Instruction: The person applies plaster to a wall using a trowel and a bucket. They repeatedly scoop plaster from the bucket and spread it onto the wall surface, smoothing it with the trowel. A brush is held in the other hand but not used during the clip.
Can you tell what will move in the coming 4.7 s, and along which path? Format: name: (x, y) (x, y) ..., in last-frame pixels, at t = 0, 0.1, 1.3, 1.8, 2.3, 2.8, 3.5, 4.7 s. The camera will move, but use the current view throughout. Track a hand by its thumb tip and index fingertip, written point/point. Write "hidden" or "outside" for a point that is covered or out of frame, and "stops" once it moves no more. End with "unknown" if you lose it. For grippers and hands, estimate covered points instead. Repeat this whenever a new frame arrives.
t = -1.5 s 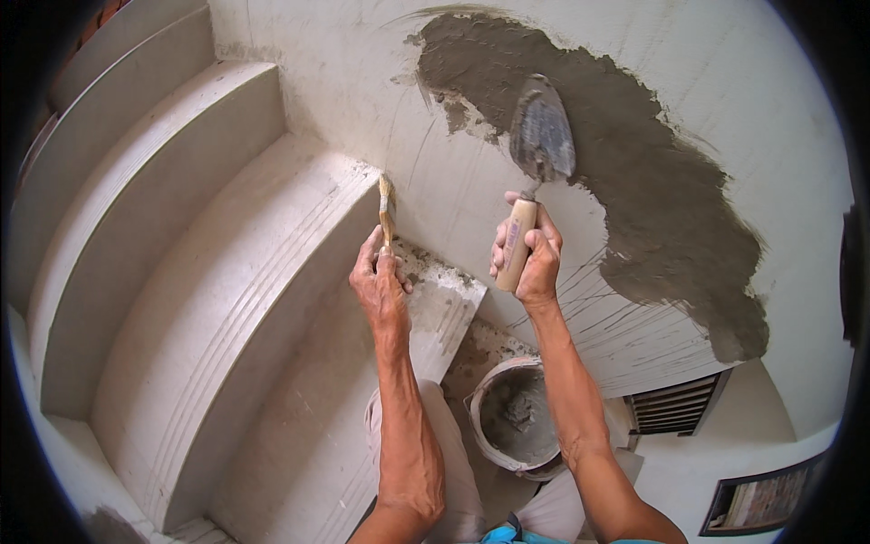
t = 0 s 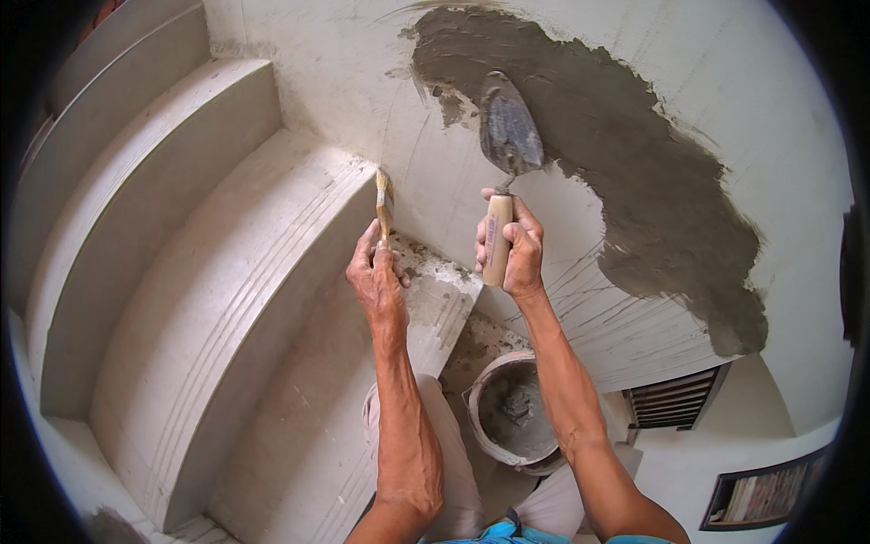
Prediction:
metal trowel with wooden handle: (511, 144) (507, 140) (528, 132) (538, 138) (530, 130) (550, 151) (545, 131) (521, 110)
right hand: (507, 227)/(487, 195) (508, 221)/(489, 189) (530, 209)/(505, 183) (542, 216)/(515, 187) (533, 216)/(508, 183) (552, 236)/(526, 204) (552, 211)/(524, 183) (536, 189)/(507, 158)

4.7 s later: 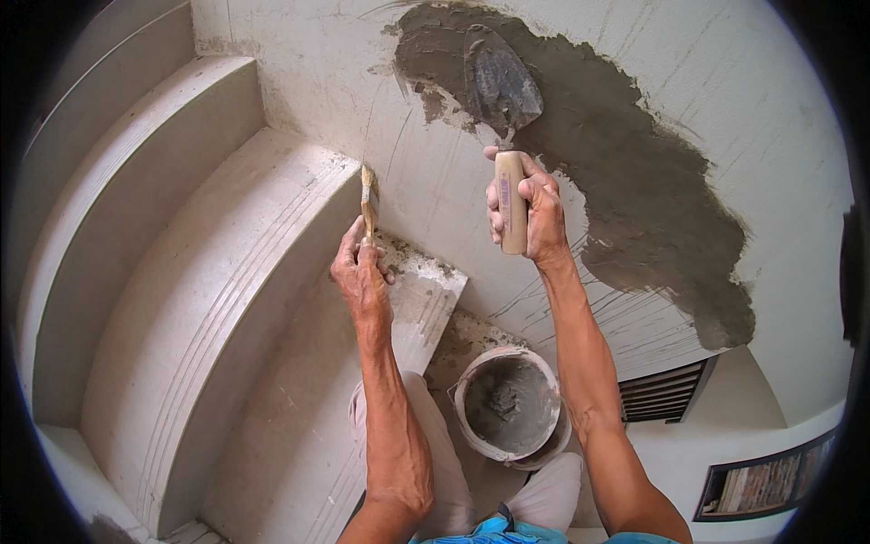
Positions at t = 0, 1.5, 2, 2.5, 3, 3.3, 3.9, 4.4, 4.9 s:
metal trowel with wooden handle: (504, 105) (473, 84) (458, 89) (476, 89) (473, 88) (457, 114) (474, 121) (488, 131) (504, 142)
right hand: (520, 183)/(491, 153) (498, 163)/(464, 135) (490, 160)/(456, 138) (505, 164)/(470, 140) (503, 150)/(472, 137) (493, 178)/(460, 162) (506, 189)/(475, 171) (522, 203)/(487, 180) (538, 212)/(503, 191)

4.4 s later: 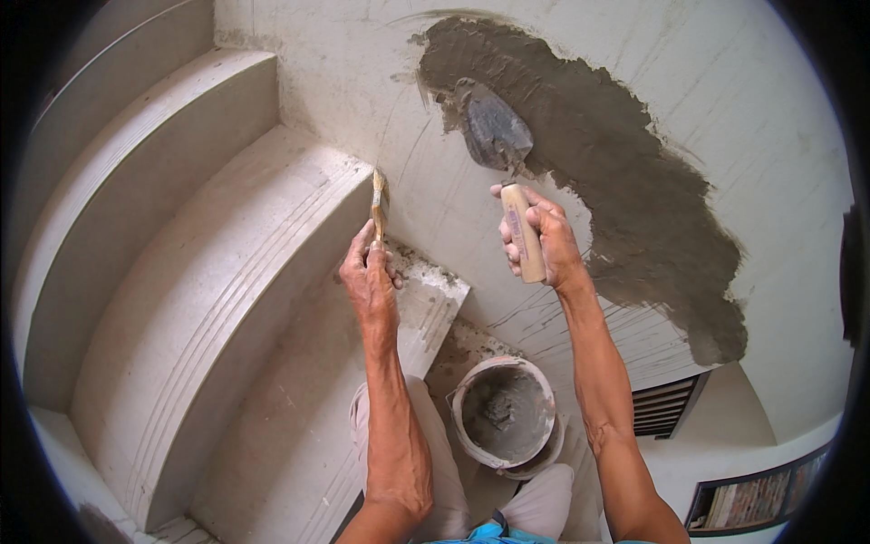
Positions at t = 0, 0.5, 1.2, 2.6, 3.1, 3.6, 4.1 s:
metal trowel with wooden handle: (500, 146) (514, 157) (527, 128) (537, 161) (550, 161) (546, 170) (541, 135)
right hand: (529, 216)/(497, 192) (543, 226)/(511, 203) (561, 198)/(523, 179) (572, 217)/(538, 211) (579, 223)/(549, 211) (572, 235)/(544, 219) (565, 195)/(537, 187)

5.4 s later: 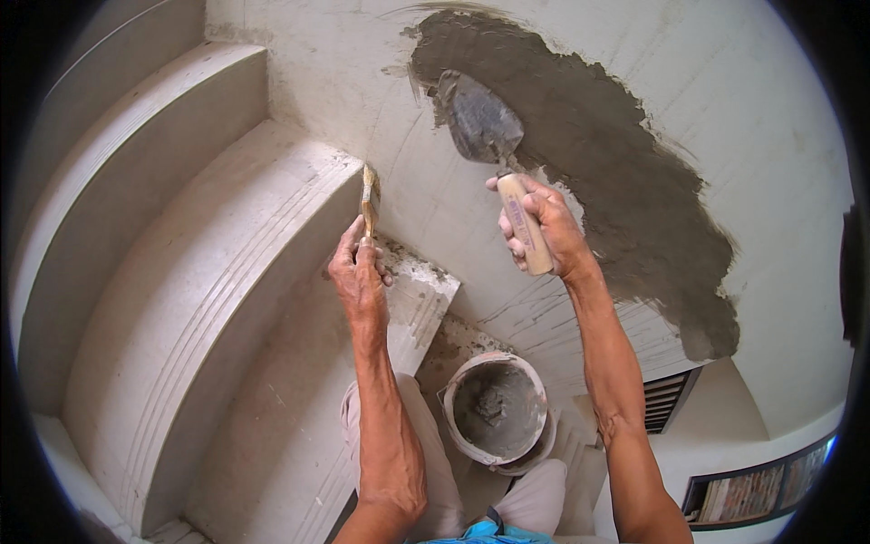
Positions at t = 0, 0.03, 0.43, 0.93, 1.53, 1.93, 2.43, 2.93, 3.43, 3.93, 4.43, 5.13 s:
metal trowel with wooden handle: (489, 137) (490, 130) (479, 132) (477, 127) (458, 117) (446, 105) (435, 104) (434, 104) (442, 101) (467, 96) (476, 96) (448, 156)
right hand: (524, 188)/(495, 181) (525, 182)/(496, 176) (515, 182)/(486, 171) (511, 180)/(482, 171) (495, 167)/(466, 160) (482, 153)/(452, 148) (464, 146)/(438, 147) (463, 146)/(437, 147) (474, 150)/(445, 148) (499, 151)/(466, 145) (509, 154)/(475, 146) (490, 203)/(462, 198)

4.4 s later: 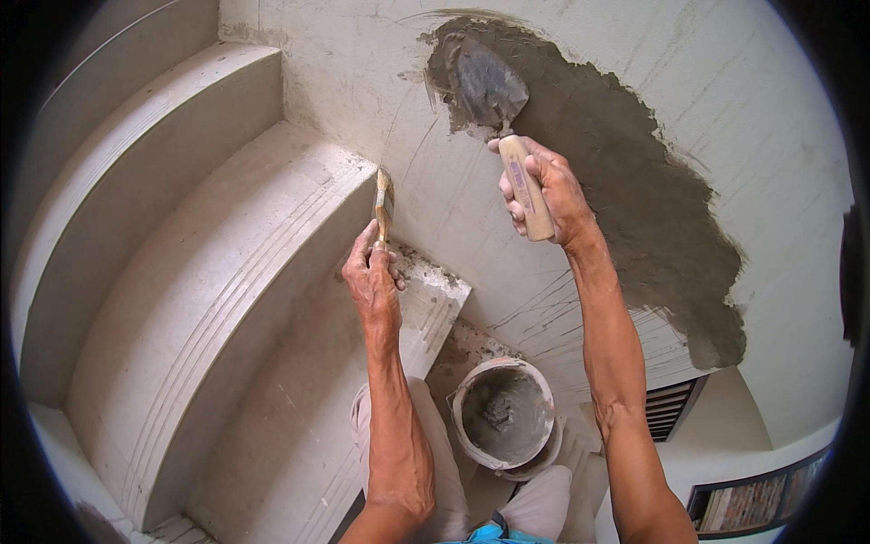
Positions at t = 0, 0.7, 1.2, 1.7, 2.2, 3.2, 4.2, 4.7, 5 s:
metal trowel with wooden handle: (495, 103) (466, 161) (486, 182) (536, 119) (543, 119) (516, 121) (493, 139) (488, 139) (475, 149)
right hand: (527, 162)/(493, 152) (506, 209)/(479, 204) (517, 249)/(500, 232) (544, 189)/(538, 186) (550, 194)/(542, 180) (529, 189)/(521, 190) (512, 202)/(501, 196) (509, 204)/(500, 201) (502, 208)/(497, 213)

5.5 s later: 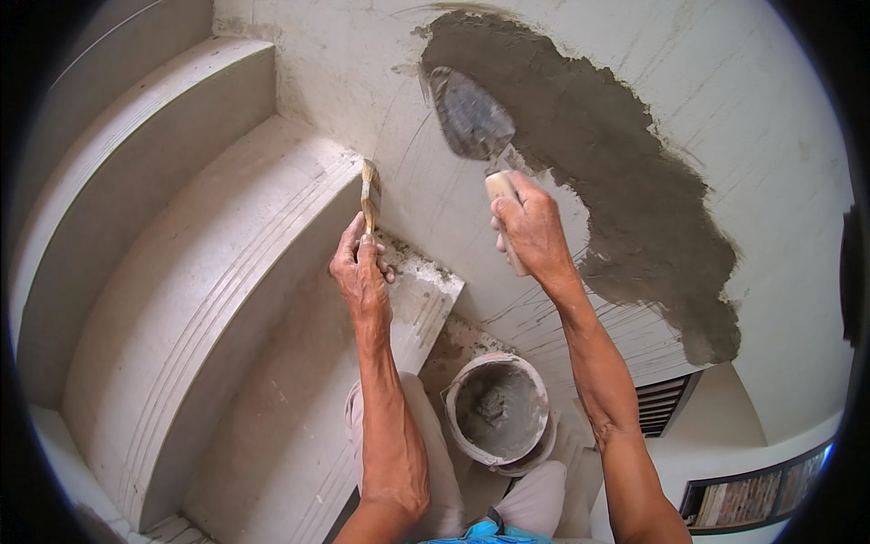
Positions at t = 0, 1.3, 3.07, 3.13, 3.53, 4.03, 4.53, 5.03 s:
metal trowel with wooden handle: (478, 133) (538, 100) (482, 140) (494, 133) (483, 142) (479, 155) (479, 155) (491, 149)
right hand: (498, 201)/(495, 198) (540, 176)/(526, 164) (507, 209)/(490, 198) (508, 210)/(492, 198) (509, 211)/(492, 197) (501, 220)/(486, 212) (501, 219)/(487, 211) (511, 213)/(499, 206)

